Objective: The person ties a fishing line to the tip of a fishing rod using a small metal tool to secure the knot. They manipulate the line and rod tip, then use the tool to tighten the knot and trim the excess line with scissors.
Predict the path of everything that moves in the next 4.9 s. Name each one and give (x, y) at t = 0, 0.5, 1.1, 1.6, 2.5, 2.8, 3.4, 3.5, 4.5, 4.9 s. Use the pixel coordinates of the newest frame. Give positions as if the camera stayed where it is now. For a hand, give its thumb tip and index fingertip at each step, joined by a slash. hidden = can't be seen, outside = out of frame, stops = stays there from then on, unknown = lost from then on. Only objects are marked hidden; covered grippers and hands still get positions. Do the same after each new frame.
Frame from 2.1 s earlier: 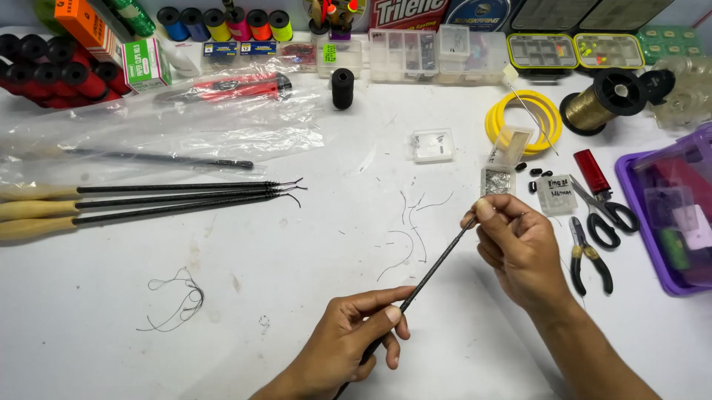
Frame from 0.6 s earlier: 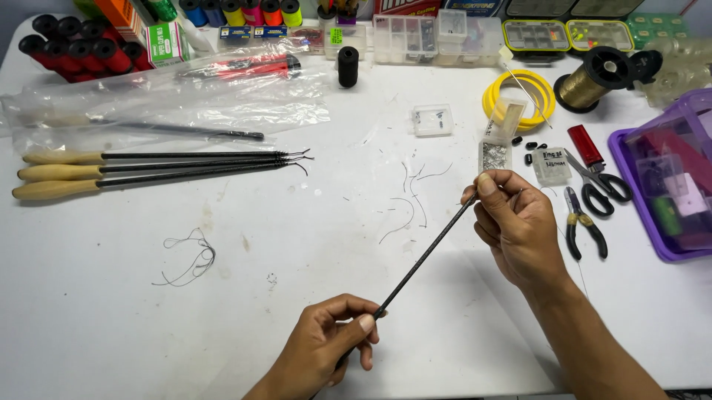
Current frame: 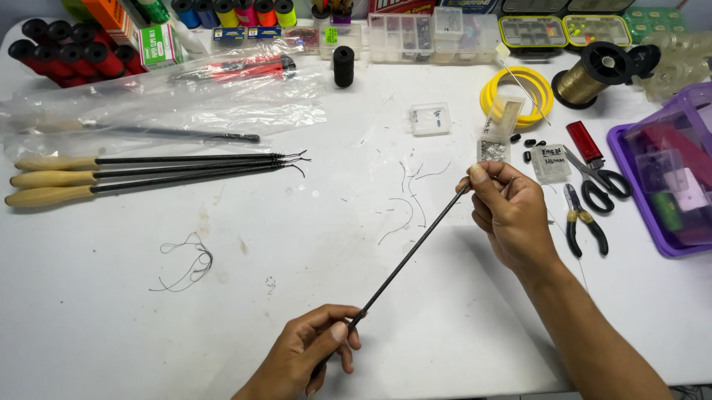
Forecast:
thin black fishing rod: (385, 286) (378, 282) (389, 257) (381, 249) (360, 223) stops
silver nail clipper: hidden hidden hidden hidden hidden (443, 128) (431, 148) stops
left hand: (345, 326)/(366, 318) (356, 268)/(388, 276) (379, 256)/(392, 263) (424, 164)/(415, 172) (383, 145)/(388, 144) (379, 147)/(384, 144) stops
right hand: (475, 169)/(470, 182) (477, 144)/(475, 154) (468, 137)/(466, 148) (442, 116)/(443, 121) (446, 128)/(441, 129) (435, 136)/(444, 121) (429, 157)/(443, 142) stops

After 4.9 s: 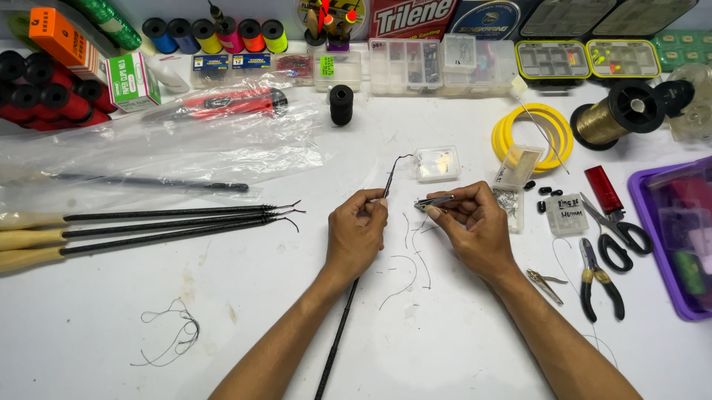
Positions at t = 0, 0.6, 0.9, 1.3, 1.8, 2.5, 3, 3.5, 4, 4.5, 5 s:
thin black fishing rod: (355, 286) (356, 285) (355, 286) (355, 283) (356, 278) (356, 279) (356, 280) (366, 284) (376, 287) stops
silver nail clipper: (435, 201) (436, 201) (438, 202) (466, 163) (465, 160) (462, 161) (462, 161) (453, 192) (446, 210) stops
left hand: (379, 205)/(386, 196) (379, 205)/(386, 197) (379, 204)/(386, 197) (377, 206)/(385, 199) (381, 197)/(387, 195) (381, 197)/(387, 196) (382, 198)/(387, 196) (392, 207)/(401, 201) (406, 213)/(417, 207) stops
right hand: (432, 211)/(448, 196) (436, 211)/(450, 197) (438, 208)/(452, 196) (466, 168)/(485, 159) (459, 165)/(478, 158) (455, 167)/(474, 160) (456, 167)/(473, 160) (449, 199)/(474, 189) (445, 218)/(471, 211) stops

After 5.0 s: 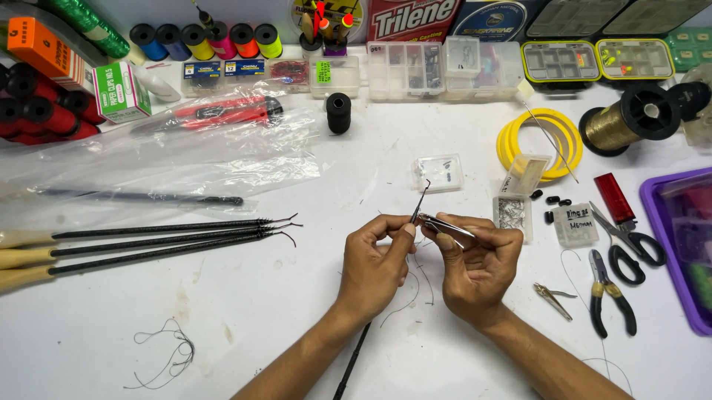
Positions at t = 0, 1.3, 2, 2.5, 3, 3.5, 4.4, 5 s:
silver nail clipper: (446, 227) (444, 228) (444, 228) (444, 228) (445, 228) (445, 228) (455, 221) (468, 214)
right hand: (443, 237)/(472, 232) (440, 240)/(470, 235) (440, 240)/(468, 236) (441, 241)/(468, 236) (440, 241)/(469, 235) (439, 241)/(472, 233) (447, 235)/(483, 225) (467, 224)/(498, 208)

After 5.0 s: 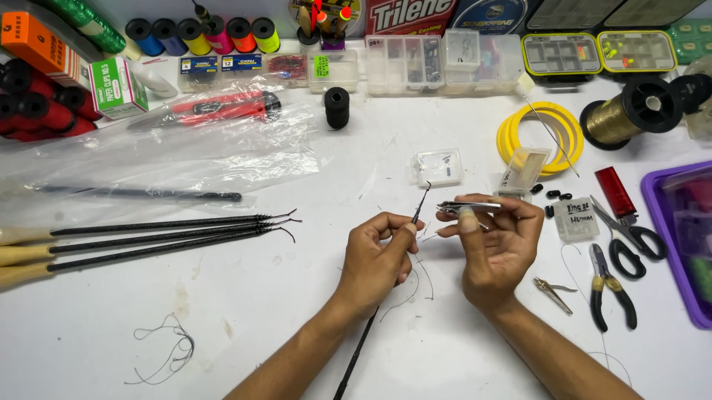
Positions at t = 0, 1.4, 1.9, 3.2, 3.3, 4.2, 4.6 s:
thin black fishing rod: (377, 308) (371, 376) (384, 355) (392, 352) stops
silver nail clipper: (467, 208) (473, 284) (462, 239) (467, 238) (466, 238) (468, 239) (503, 261)
left hand: (409, 229)/(423, 226) (415, 285)/(427, 280) (417, 288)/(430, 284) (426, 282)/(434, 297) (425, 282)/(435, 297) (426, 283)/(436, 300) (429, 291)/(432, 306)
right hand: (466, 218)/(498, 202) (487, 282)/(477, 282) (439, 261)/(456, 237) (440, 262)/(463, 239) (441, 262)/(464, 238) (440, 264)/(463, 240) (519, 266)/(503, 260)

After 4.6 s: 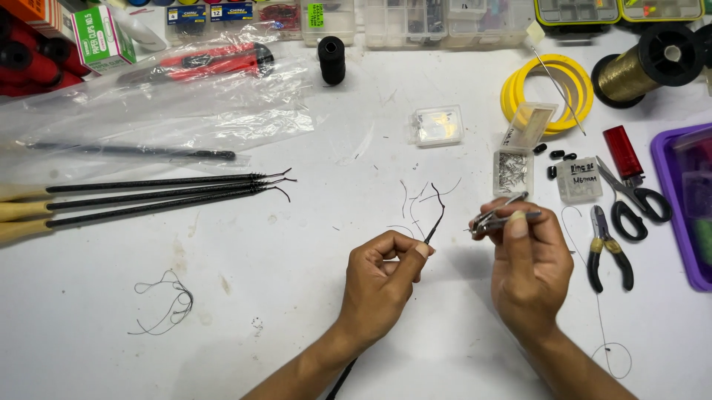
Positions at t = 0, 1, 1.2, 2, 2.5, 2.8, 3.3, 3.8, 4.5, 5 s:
silver nail clipper: (501, 218) (466, 265) stops
right hand: (517, 222)/(501, 218) (459, 284)/(495, 273) (460, 283)/(494, 272) (463, 284)/(494, 275) (462, 283)/(498, 276) stops

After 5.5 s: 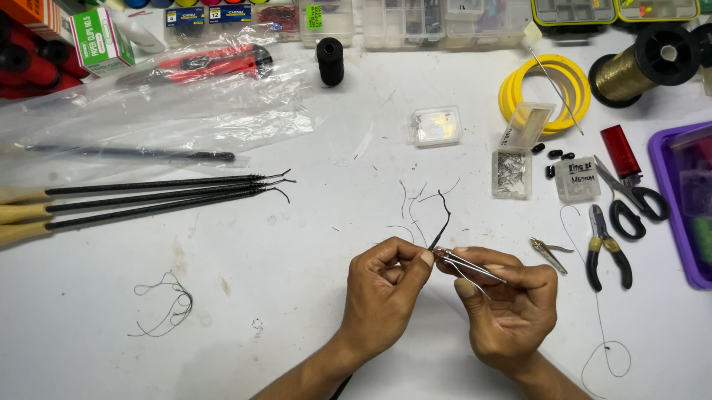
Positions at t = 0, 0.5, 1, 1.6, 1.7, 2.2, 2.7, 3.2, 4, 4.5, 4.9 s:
thin black fishing rod: (392, 308) (392, 308) (392, 309) (392, 309) (392, 309) (391, 309) (391, 309) (391, 309) (392, 309) (389, 309) (374, 320)
silver nail clipper: (469, 268) (464, 268) (464, 269) (464, 269) (464, 269) (465, 269) (467, 270) (474, 268) (487, 256) (502, 266) hidden
left hand: (429, 255)/(431, 273) (429, 255)/(429, 276) (428, 255)/(429, 275) (428, 254)/(428, 275) (428, 254)/(428, 275) (428, 254)/(429, 275) (428, 255)/(428, 276) (428, 254)/(427, 276) (426, 263)/(436, 262) (424, 258)/(435, 259) (419, 245)/(424, 252)
right hand: (464, 285)/(500, 273) (461, 288)/(495, 277) (463, 286)/(494, 276) (460, 286)/(494, 278) (461, 285)/(493, 278) (460, 288)/(494, 278) (462, 287)/(497, 275) (467, 286)/(506, 274) (482, 272)/(520, 259) (511, 268)/(505, 253) outside

